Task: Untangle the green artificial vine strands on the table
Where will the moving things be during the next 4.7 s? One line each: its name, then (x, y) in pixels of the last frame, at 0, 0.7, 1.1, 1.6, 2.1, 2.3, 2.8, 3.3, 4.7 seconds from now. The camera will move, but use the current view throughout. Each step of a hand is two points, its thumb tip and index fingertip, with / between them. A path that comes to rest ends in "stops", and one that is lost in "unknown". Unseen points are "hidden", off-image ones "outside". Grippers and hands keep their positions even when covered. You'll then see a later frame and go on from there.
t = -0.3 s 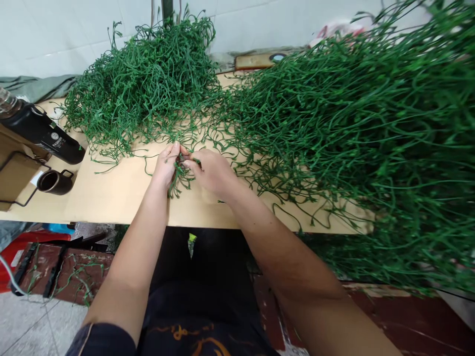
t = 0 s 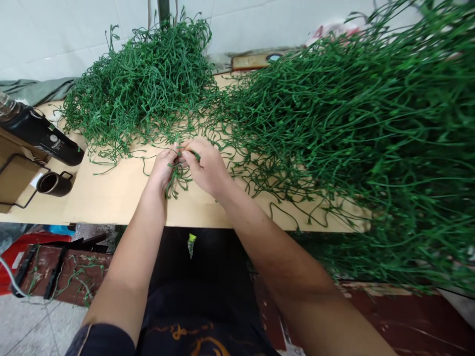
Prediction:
small bunch of green vine strands: (178, 176) (173, 177) (174, 174) (177, 169) (174, 177) (176, 179) (167, 169) (167, 169) (162, 204)
left hand: (179, 145)/(180, 153) (163, 141)/(169, 151) (165, 138)/(174, 146) (162, 140)/(170, 146) (159, 140)/(164, 152) (162, 141)/(167, 153) (149, 141)/(155, 150) (153, 141)/(158, 149) (148, 140)/(151, 153)
right hand: (183, 154)/(178, 161) (231, 149)/(239, 150) (179, 172)/(186, 158) (185, 174)/(185, 175) (183, 192)/(182, 200) (184, 195)/(183, 203) (186, 214)/(190, 227) (173, 176)/(171, 177) (172, 206)/(164, 210)

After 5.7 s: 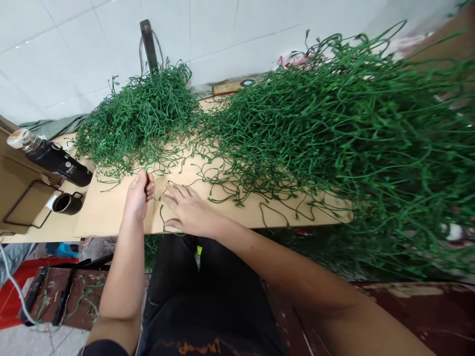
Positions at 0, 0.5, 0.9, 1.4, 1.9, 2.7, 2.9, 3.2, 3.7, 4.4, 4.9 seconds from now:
thin bundle of green vine strands: hidden hidden hidden hidden (171, 208) (160, 206) (162, 204) (161, 200) (156, 192) (160, 202) (160, 198)
left hand: (144, 167)/(149, 182) (162, 178)/(162, 196) (191, 205)/(189, 220) (176, 195)/(182, 205) (174, 187)/(169, 183) (175, 184)/(170, 182) (174, 177)/(168, 180) (175, 172)/(166, 179) (161, 166)/(152, 172) (174, 170)/(167, 174) (167, 166)/(162, 173)
right hand: (164, 223)/(161, 198) (209, 173)/(207, 167) (195, 186)/(192, 184) (180, 191)/(178, 182) (184, 189)/(179, 187) (178, 184)/(180, 183) (174, 182)/(179, 183) (175, 184)/(175, 183) (169, 198)/(168, 204) (179, 174)/(172, 159) (175, 179)/(172, 178)

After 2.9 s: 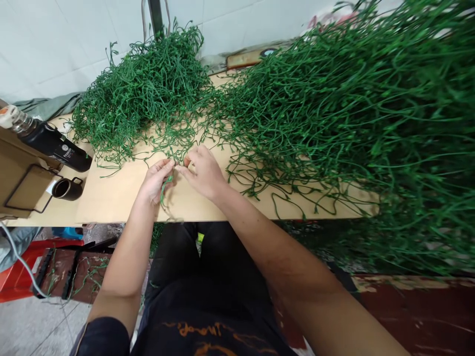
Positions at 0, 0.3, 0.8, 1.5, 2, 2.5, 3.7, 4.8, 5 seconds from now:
thin bundle of green vine strands: (165, 192) (164, 187) (159, 178) (163, 189) (163, 185) (158, 174) (160, 178) (159, 168) (157, 180)
left hand: (178, 162)/(172, 166) (180, 156)/(170, 165) (164, 150)/(155, 157) (178, 155)/(171, 159) (171, 150)/(166, 158) (161, 148)/(156, 155) (166, 153)/(161, 154) (163, 144)/(157, 151) (169, 148)/(163, 154)
right hand: (179, 168)/(183, 169) (179, 171)/(179, 170) (173, 185)/(171, 191) (184, 159)/(177, 142) (179, 164)/(177, 164) (184, 170)/(183, 175) (174, 169)/(169, 175) (182, 170)/(174, 176) (222, 137)/(226, 138)

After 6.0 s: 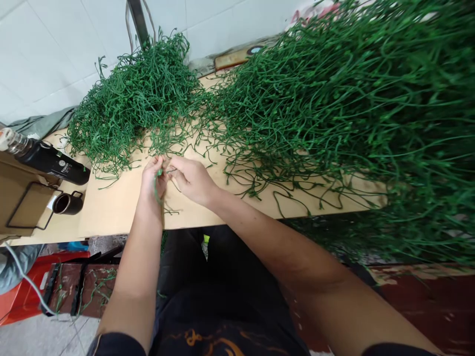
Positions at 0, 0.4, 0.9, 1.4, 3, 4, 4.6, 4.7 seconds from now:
thin bundle of green vine strands: (157, 188) (156, 195) (166, 192) (164, 196) (160, 193) (167, 185) (166, 188) (165, 189)
left hand: (160, 154)/(156, 160) (171, 160)/(168, 162) (178, 159)/(176, 160) (174, 152)/(170, 160) (172, 154)/(172, 157) (167, 148)/(167, 158) stops
right hand: (171, 172)/(167, 180) (188, 152)/(185, 149) (190, 160)/(183, 159) (191, 162)/(187, 163) (175, 167)/(177, 172) (209, 131)/(214, 144) (177, 163)/(177, 164) (178, 160)/(180, 168)

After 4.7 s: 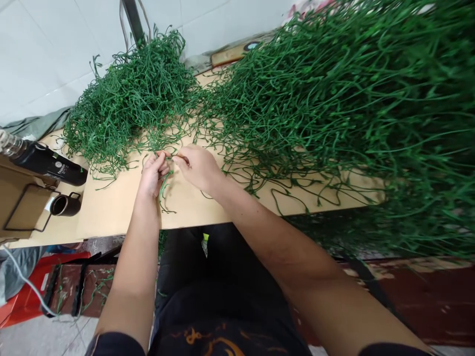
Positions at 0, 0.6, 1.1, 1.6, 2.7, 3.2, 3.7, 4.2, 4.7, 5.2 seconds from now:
thin bundle of green vine strands: (163, 189) (169, 191) (170, 195) (174, 197) (169, 208) stops
left hand: (167, 149)/(167, 158) (167, 147)/(165, 164) (158, 145)/(162, 167) (165, 146)/(166, 172) (162, 147)/(159, 159) (150, 148)/(149, 159) (166, 147)/(159, 162) (174, 151)/(164, 166) (185, 158)/(174, 171) (180, 154)/(171, 169)
right hand: (175, 159)/(177, 167) (170, 166)/(172, 176) (201, 136)/(212, 140) (174, 156)/(172, 147) (174, 165)/(173, 162) (161, 173)/(158, 183) (190, 127)/(191, 124) (181, 147)/(183, 160) (194, 116)/(196, 132) (180, 155)/(183, 149)

